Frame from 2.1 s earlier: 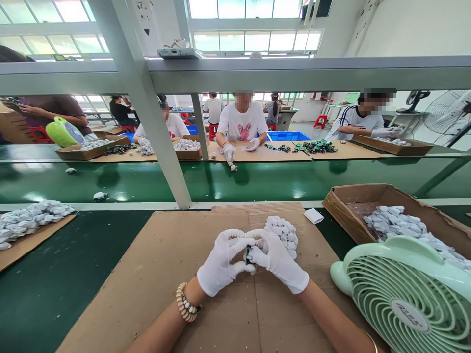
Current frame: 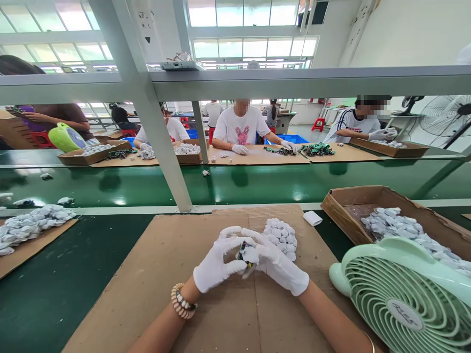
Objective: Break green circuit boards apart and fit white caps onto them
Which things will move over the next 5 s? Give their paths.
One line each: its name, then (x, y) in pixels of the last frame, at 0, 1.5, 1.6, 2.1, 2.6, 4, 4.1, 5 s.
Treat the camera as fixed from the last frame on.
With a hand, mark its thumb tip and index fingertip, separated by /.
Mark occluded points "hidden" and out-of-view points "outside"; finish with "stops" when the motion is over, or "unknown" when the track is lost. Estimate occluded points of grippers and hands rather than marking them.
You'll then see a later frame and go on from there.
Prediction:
right hand: (249, 248)/(237, 231) (252, 234)/(237, 227) (251, 237)/(239, 229) (245, 244)/(235, 232) (252, 236)/(236, 229) (255, 234)/(235, 229) (251, 237)/(235, 230) (252, 247)/(235, 231)

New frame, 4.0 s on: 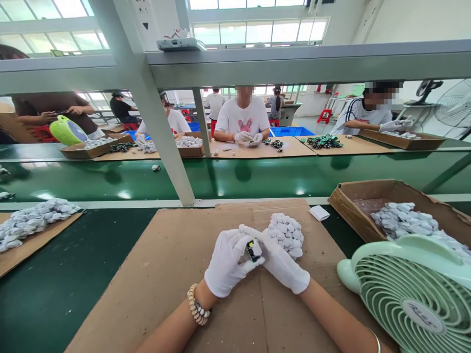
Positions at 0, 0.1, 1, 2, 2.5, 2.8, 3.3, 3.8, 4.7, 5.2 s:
left hand: (260, 254)/(256, 240) (259, 253)/(255, 239) (261, 252)/(259, 239) (253, 247)/(249, 232) (254, 248)/(250, 234) (255, 249)/(249, 233) (257, 252)/(254, 232) (257, 252)/(255, 234) (261, 257)/(256, 237) (258, 253)/(255, 234)
right hand: (262, 230)/(240, 225) (257, 233)/(240, 226) (259, 244)/(241, 227) (261, 223)/(239, 220) (248, 236)/(238, 225) (254, 230)/(237, 224) (255, 228)/(238, 222) (254, 232)/(239, 224) (251, 243)/(240, 227) (252, 238)/(239, 224)

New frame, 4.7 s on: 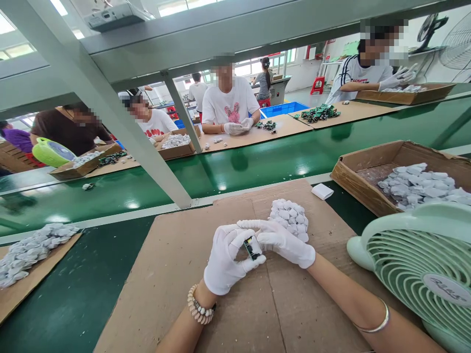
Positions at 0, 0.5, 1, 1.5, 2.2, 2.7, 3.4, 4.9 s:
left hand: (262, 253)/(254, 233) (260, 249)/(252, 230) (257, 244)/(248, 229) (258, 244)/(249, 228) (260, 247)/(248, 224) (256, 242)/(256, 228) (258, 244)/(250, 228) (257, 246)/(253, 232)
right hand: (250, 240)/(236, 224) (249, 235)/(235, 221) (253, 223)/(233, 221) (251, 225)/(235, 220) (251, 227)/(243, 212) (250, 227)/(242, 216) (248, 229)/(241, 213) (250, 225)/(237, 217)

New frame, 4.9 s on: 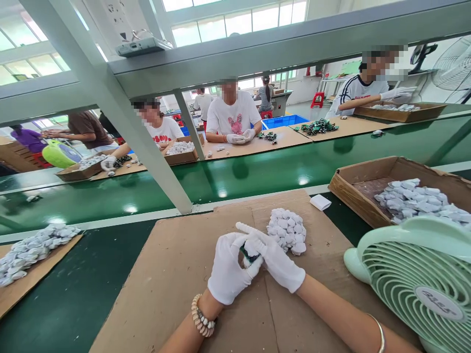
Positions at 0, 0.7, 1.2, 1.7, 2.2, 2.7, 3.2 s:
green circuit board with white cap: (250, 252) (250, 254) (250, 251) (252, 251) (233, 235) (257, 239) (266, 240)
left hand: (256, 254)/(252, 239) (255, 253)/(251, 247) (261, 256)/(246, 239) (261, 254)/(250, 235) (239, 238)/(229, 223) (265, 253)/(257, 226) (272, 254)/(265, 223)
right hand: (249, 232)/(237, 224) (244, 243)/(234, 227) (246, 238)/(233, 225) (248, 229)/(232, 224) (242, 241)/(229, 231) (265, 215)/(252, 227) (274, 219)/(272, 248)

